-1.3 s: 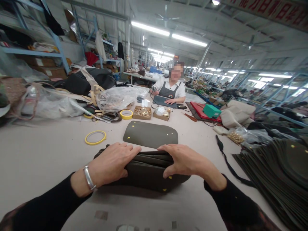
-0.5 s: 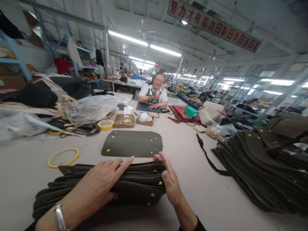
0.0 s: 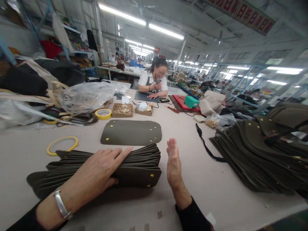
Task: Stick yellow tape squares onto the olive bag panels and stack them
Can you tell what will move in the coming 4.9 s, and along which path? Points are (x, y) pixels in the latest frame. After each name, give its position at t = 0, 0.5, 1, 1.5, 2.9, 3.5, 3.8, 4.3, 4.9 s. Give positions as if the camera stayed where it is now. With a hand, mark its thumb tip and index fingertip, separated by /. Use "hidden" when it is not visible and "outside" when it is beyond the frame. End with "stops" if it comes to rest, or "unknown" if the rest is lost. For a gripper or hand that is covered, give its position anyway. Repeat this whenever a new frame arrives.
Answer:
stack of olive bag panels: (103, 171) (103, 170) (112, 177) (102, 178) (86, 186) (84, 184) (85, 182) (85, 180) (82, 180)
left hand: (113, 176)/(132, 150) (111, 177)/(131, 149) (119, 186)/(130, 151) (100, 188)/(110, 156) (105, 175)/(121, 164) (105, 176)/(116, 172) (101, 174)/(123, 163) (99, 174)/(124, 163) (98, 176)/(127, 163)
right hand: (167, 161)/(165, 142) (167, 155)/(164, 141) (147, 176)/(157, 145) unknown

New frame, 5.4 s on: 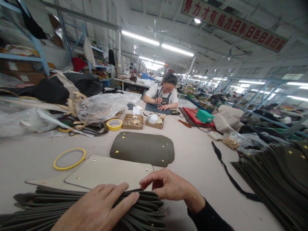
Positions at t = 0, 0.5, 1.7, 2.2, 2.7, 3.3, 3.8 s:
stack of olive bag panels: (91, 209) (88, 212) hidden hidden hidden (74, 226) (86, 221)
olive panel with cream face: (111, 173) (111, 173) (119, 172) (118, 167) (130, 162) (119, 169) (112, 185)
left hand: (101, 209)/(137, 196) (101, 209)/(131, 190) unknown
right hand: (149, 199)/(139, 188) (134, 192)/(135, 200) (154, 199)/(140, 178) (146, 178)/(141, 177) (147, 165)/(141, 168) (147, 167)/(137, 164) (136, 188)/(123, 191)

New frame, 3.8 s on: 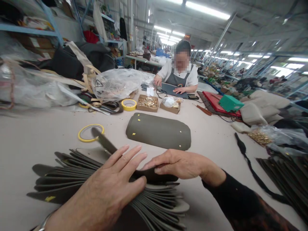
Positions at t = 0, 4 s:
stack of olive bag panels: (108, 191) outside
right hand: (155, 172)/(141, 171) outside

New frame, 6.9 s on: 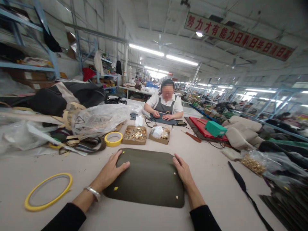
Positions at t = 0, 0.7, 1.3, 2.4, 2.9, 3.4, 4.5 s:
thin yellow tape roll: (49, 191) (49, 191) (49, 191) outside outside outside (156, 219)
olive bag panel: (145, 178) (137, 200) (135, 221) stops
olive bag panel: hidden (140, 166) (137, 172) (144, 185) stops
olive bag panel: hidden (140, 153) (140, 154) (147, 161) stops
left hand: (127, 162)/(121, 152) (107, 182)/(106, 169) (62, 199)/(63, 200) outside outside unknown
right hand: (175, 158)/(175, 155) (149, 151)/(152, 146) (143, 158)/(149, 153) outside outside outside outside

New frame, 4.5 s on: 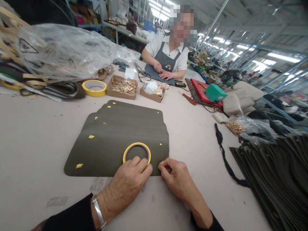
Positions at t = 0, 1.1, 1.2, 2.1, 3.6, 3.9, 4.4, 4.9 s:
thin yellow tape roll: (137, 157) (136, 156) (138, 156) (139, 170) (138, 157) (138, 157) (136, 177) (134, 171)
olive bag panel: (116, 156) (116, 156) (116, 156) (116, 156) (116, 162) (114, 163) (113, 173) (113, 173)
yellow tape square: (159, 167) hidden hidden hidden (154, 205) stops
left hand: (145, 172)/(147, 174) (143, 170)/(149, 172) (144, 170)/(152, 170) (148, 176)/(152, 179) (146, 171)/(149, 175) (142, 171)/(150, 174) (145, 183)/(155, 163) (145, 178)/(146, 183)
right hand: (163, 167)/(161, 172) (163, 163)/(161, 172) (163, 166)/(160, 175) (161, 178)/(155, 182) (163, 154)/(159, 156) (164, 150)/(160, 155) (161, 180)/(153, 177) (159, 182)/(152, 183)

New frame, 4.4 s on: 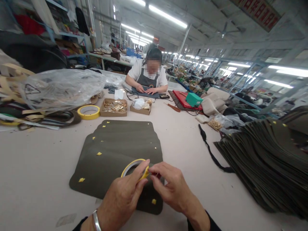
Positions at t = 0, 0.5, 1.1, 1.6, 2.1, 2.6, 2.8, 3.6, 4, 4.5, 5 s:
thin yellow tape roll: (135, 171) (132, 171) (128, 154) (125, 161) (125, 161) (127, 160) (127, 160) (134, 162) (134, 161) (137, 159) (133, 162)
olive bag panel: (116, 180) (116, 180) (117, 184) (112, 199) (111, 200) (113, 196) (113, 196) (109, 196) stops
yellow tape square: hidden hidden (158, 161) (156, 169) (157, 184) stops
left hand: (143, 180)/(148, 162) (143, 177)/(145, 183) (136, 163)/(138, 165) (133, 172)/(137, 171) (133, 172)/(137, 171) (136, 169)/(139, 170) (135, 168)/(139, 169) (142, 172)/(148, 155) (141, 172)/(147, 161) (145, 167)/(148, 170) (141, 175)/(144, 177)
right hand: (155, 175)/(148, 174) (155, 178)/(149, 181) (158, 155)/(158, 159) (159, 168)/(158, 172) (161, 166)/(160, 165) (158, 166)/(158, 173) (160, 169)/(158, 176) (153, 173)/(147, 168) (152, 170)/(147, 173) (157, 158)/(158, 162) (159, 161)/(156, 165)

